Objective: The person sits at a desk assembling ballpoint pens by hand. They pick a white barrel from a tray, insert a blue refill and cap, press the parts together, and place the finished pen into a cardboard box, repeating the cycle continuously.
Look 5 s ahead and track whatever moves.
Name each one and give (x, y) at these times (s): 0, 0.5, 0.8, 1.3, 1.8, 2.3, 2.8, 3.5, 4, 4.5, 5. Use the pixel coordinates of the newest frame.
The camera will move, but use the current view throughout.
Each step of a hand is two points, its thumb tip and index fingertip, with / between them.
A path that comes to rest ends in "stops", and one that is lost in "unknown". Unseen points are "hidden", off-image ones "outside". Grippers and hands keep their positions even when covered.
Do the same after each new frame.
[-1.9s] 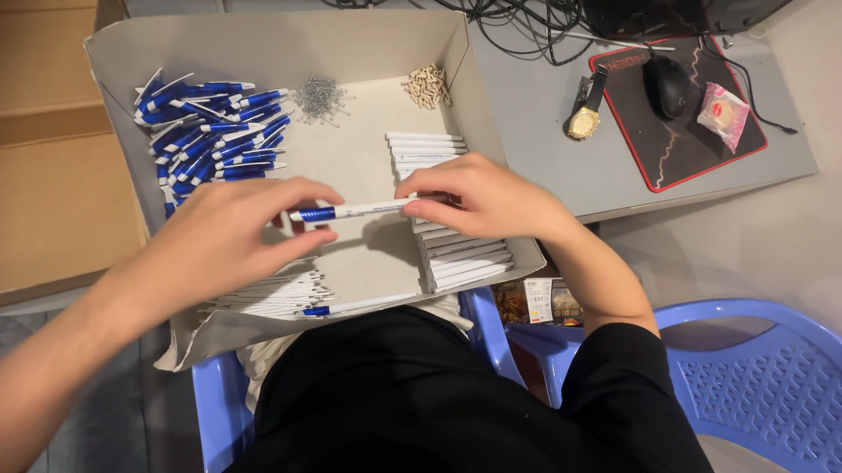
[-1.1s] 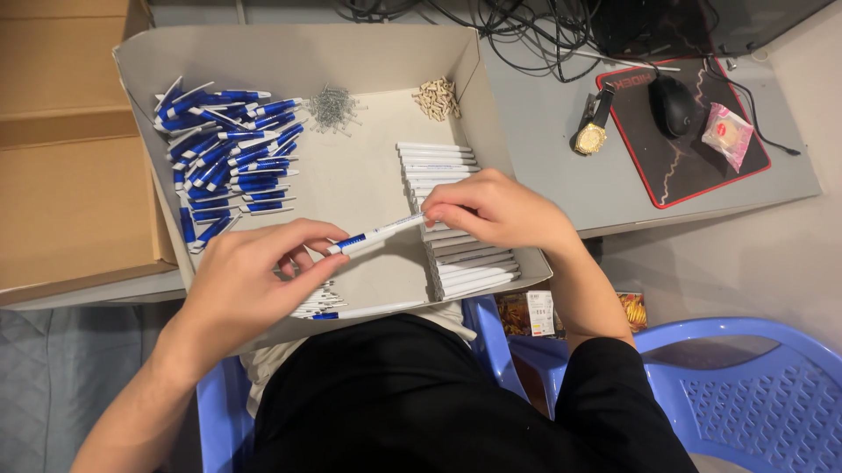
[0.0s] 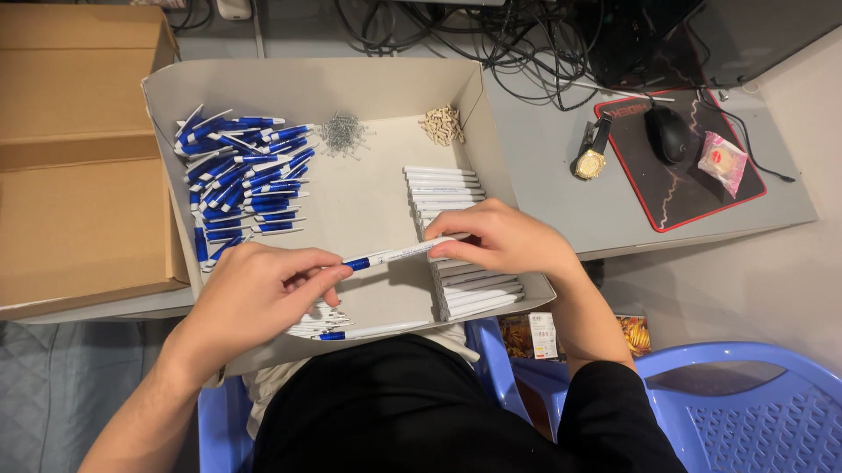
white pen barrel: (414, 250) (411, 247) (409, 246) (408, 248) (409, 242) (412, 241) (408, 230) stops
blue pen cap with white clip: (355, 265) (347, 263) (347, 262) (346, 262) (347, 258) (348, 257) (346, 254) (337, 245) (339, 244) (344, 247) (346, 245)
left hand: (330, 271)/(347, 275) (323, 268)/(335, 289) (322, 280)/(340, 252) (332, 277)/(347, 261) (333, 267)/(339, 274) (329, 261)/(330, 296) (329, 264)/(344, 265) (322, 263)/(339, 241) (323, 261)/(341, 249) (327, 257)/(341, 276) (331, 251)/(349, 253)
right hand: (432, 248)/(426, 249) (439, 244)/(425, 236) (446, 234)/(434, 240) (442, 231)/(448, 251) (441, 235)/(442, 245) (439, 241)/(441, 234) (442, 225)/(438, 227) (441, 217)/(468, 252) (444, 223)/(446, 243) (445, 233)/(435, 231) (446, 231)/(438, 226)

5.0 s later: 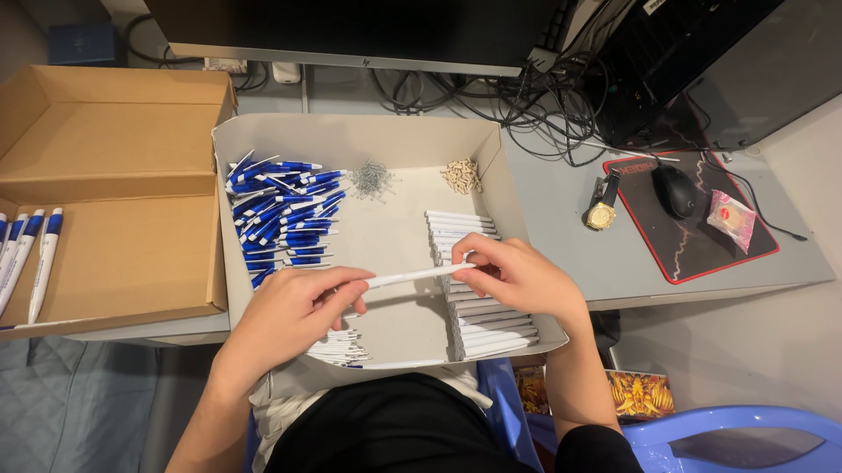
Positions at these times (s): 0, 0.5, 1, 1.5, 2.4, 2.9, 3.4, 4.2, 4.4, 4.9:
left hand: (358, 287)/(373, 289) (361, 303)/(372, 281) (363, 300)/(371, 285) (358, 290)/(369, 292) (363, 302)/(372, 281) (365, 300)/(373, 294) (366, 298)/(373, 304) (366, 317)/(376, 281) (365, 311)/(373, 292) (365, 299)/(375, 302)
right hand: (463, 274)/(456, 269) (463, 262)/(471, 289) (462, 268)/(461, 285) (459, 284)/(454, 280) (459, 275)/(451, 291) stops

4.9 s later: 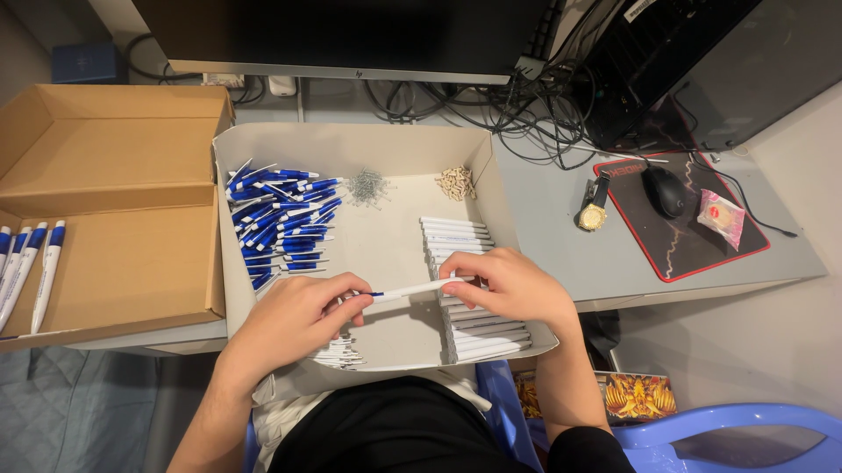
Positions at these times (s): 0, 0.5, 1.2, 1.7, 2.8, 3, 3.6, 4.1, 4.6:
white pen barrel: (428, 286) (428, 286) (427, 288) (429, 292) (438, 268) (435, 271) stops
blue pen cap with white clip: (372, 296) (374, 299) (370, 298) (374, 304) (359, 180) (403, 165) hidden hidden hidden
left hand: (360, 301)/(370, 304) (360, 295)/(365, 316) (362, 306)/(373, 305) (359, 309)/(367, 322) (356, 187)/(349, 174) (394, 168)/(382, 163) (452, 156)/(458, 168) (407, 146)/(415, 149) (261, 160)/(262, 173)

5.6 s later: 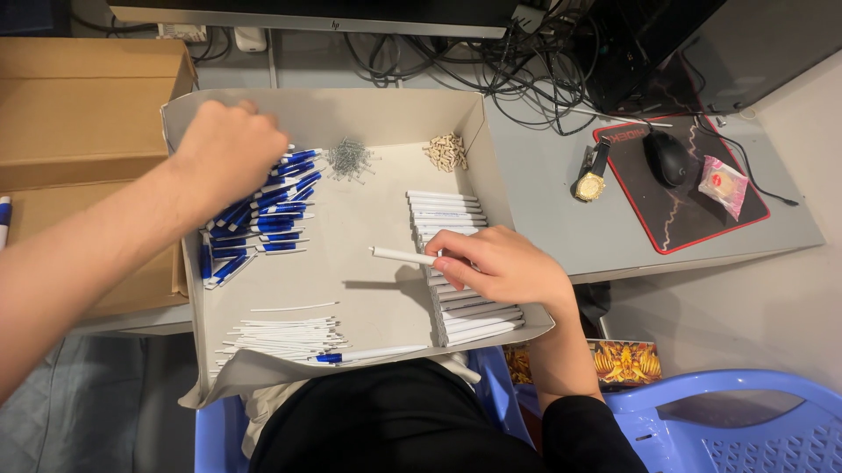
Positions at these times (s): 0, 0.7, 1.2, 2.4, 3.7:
white pen barrel: (418, 259) (419, 268) (408, 281) hidden hidden
thin white ink refill: hidden hidden hidden (325, 292) (299, 308)
left hand: (252, 153)/(260, 159) (336, 275)/(339, 285) (334, 301)/(333, 312) (272, 320)/(270, 322) (244, 329)/(240, 328)
right hand: (443, 259)/(435, 267) (437, 268)/(436, 275) (416, 282)/(411, 272) (370, 265)/(372, 268) (372, 136)/(368, 134)

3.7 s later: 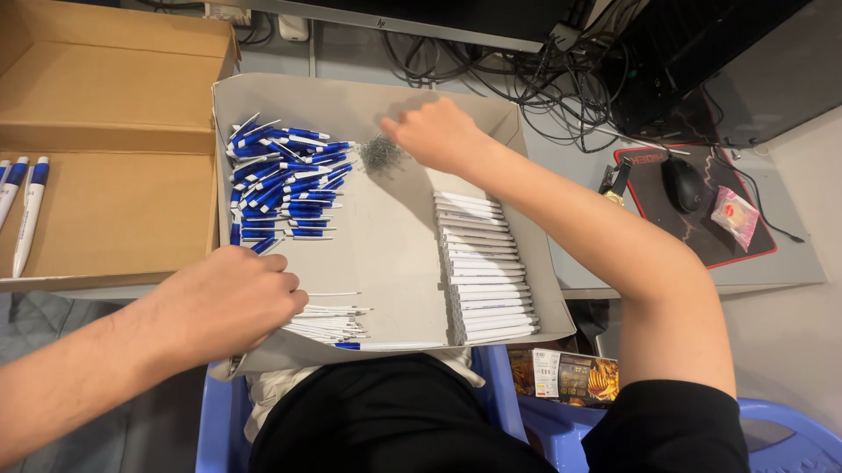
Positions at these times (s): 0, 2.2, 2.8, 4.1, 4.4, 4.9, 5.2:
assembled blue and white pen: (30, 217) (27, 212) (54, 203) (99, 153) (159, 160) (293, 208) (361, 232)
left hand: (269, 309)/(265, 308) (57, 224)/(11, 221) (55, 213)/(35, 223) (115, 154)/(142, 148) (102, 137)/(192, 155) (256, 197)/(302, 201) (331, 250)/(359, 234)
right hand: (406, 134)/(402, 131) (465, 267)/(456, 259) (467, 280)/(466, 275) (478, 316)/(475, 309) (479, 320)/(481, 313) (476, 315)/(472, 306) (471, 291)/(468, 277)

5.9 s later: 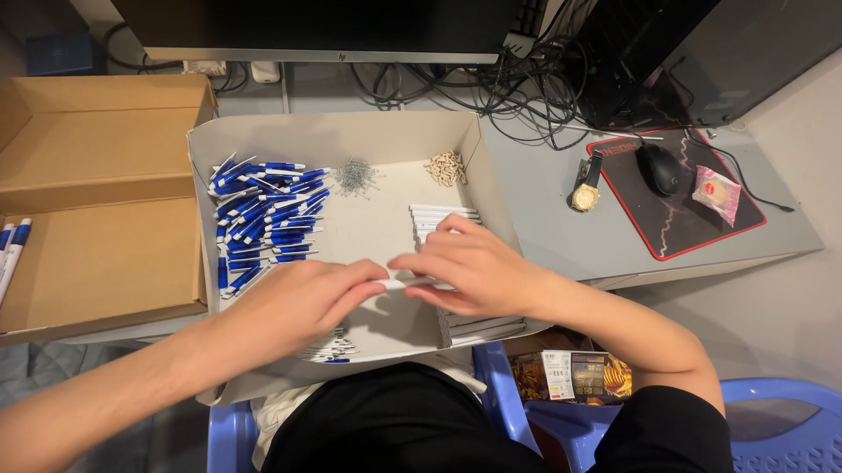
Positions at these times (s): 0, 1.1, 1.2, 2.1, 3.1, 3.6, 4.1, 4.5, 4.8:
assembled blue and white pen: (397, 284) (400, 298) (404, 293) (398, 296) (398, 296) (402, 295) (408, 303) (404, 296) (404, 296)
left hand: (374, 285)/(379, 291) (338, 321)/(354, 316) (333, 320)/(351, 317) (356, 317)/(368, 300) (347, 312)/(364, 315) (347, 310)/(346, 334) (360, 328)/(367, 320) (357, 321)/(367, 302) (355, 314)/(369, 300)
right hand: (408, 288)/(390, 266) (429, 290)/(429, 292) (432, 287)/(431, 290) (436, 282)/(431, 294) (437, 290)/(434, 294) (433, 297)/(435, 290) (442, 293)/(440, 296) (442, 279)/(440, 298) (444, 282)/(440, 298)

